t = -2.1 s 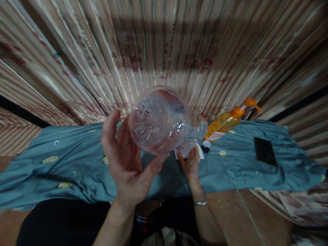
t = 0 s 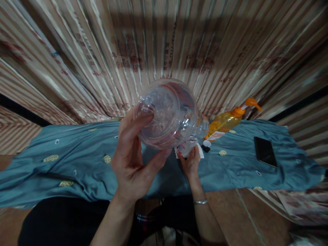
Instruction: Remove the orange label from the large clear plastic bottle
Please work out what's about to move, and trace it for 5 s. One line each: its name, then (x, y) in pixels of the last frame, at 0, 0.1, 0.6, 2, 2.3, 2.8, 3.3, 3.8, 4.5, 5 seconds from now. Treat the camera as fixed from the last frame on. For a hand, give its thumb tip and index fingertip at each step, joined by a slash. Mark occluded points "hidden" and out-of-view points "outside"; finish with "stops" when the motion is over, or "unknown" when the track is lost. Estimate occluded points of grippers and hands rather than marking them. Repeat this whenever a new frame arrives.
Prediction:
large clear plastic bottle with orange label: (173, 117) (173, 117) (174, 116) (178, 112) (179, 112) (183, 111) (184, 110) (186, 109) (162, 132) (159, 147)
left hand: (177, 158)/(150, 118) (176, 157)/(150, 118) (180, 165)/(151, 117) (179, 153)/(156, 112) (176, 147)/(159, 111) (182, 150)/(163, 110) (183, 151)/(165, 109) (184, 149)/(167, 108) (154, 159)/(127, 135) (146, 173)/(112, 144)

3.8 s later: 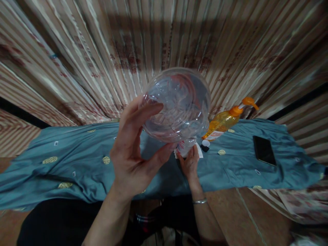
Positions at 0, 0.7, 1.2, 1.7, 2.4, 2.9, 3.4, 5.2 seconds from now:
large clear plastic bottle with orange label: (180, 109) (159, 132) (156, 147) hidden hidden (139, 140) (129, 144) (129, 141)
small clear bottle with pink label: (186, 147) hidden hidden (189, 141) (187, 141) (186, 140) (184, 142) (175, 146)
white tissue: (199, 152) (199, 152) (199, 152) (199, 152) (199, 152) (199, 152) (199, 152) (191, 148)
left hand: (180, 148)/(161, 108) (152, 159)/(123, 135) (145, 174)/(110, 145) unknown
right hand: (178, 152)/(189, 144) (178, 152)/(188, 144) (178, 152)/(189, 144) (178, 152)/(187, 145) (178, 153)/(189, 145) (178, 153)/(189, 145) (182, 156)/(195, 145) (195, 154)/(187, 144)

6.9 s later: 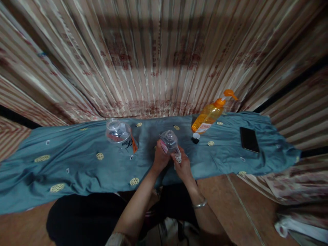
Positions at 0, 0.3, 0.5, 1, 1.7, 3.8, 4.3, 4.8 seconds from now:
white tissue: (177, 156) (181, 148) (183, 142) (178, 140) (183, 149) stops
black bottle cap: (195, 140) (195, 140) (195, 140) (195, 140) (197, 143) hidden hidden (169, 137)

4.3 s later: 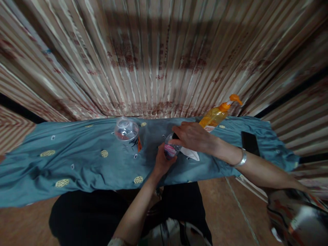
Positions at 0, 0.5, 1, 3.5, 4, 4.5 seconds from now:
small clear bottle with pink label: (172, 146) (172, 146) (174, 144) (219, 139) (216, 136) (213, 133)
black bottle cap: hidden (175, 137) (177, 136) (229, 128) (227, 125) (225, 122)
left hand: (172, 151)/(169, 145) (172, 151)/(169, 144) (172, 151)/(169, 145) (175, 167)/(175, 157) (174, 168)/(174, 157) (175, 167)/(172, 154)

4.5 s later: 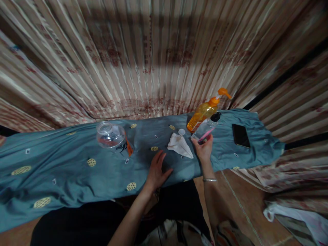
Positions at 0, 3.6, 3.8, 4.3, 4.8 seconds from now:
large clear plastic bottle with orange label: (114, 139) (124, 154) (120, 148) (107, 146) hidden
white tissue: (180, 146) hidden (171, 146) (146, 152) (179, 138)
white bottle cap: (181, 132) (123, 138) (118, 131) (97, 131) hidden
left hand: (169, 168)/(165, 154) (140, 163)/(126, 153) (133, 161)/(120, 154) (118, 152)/(112, 149) unknown
right hand: (193, 138)/(209, 134) (125, 148)/(119, 134) (166, 147)/(168, 133) (147, 156)/(141, 153) (183, 142)/(178, 136)

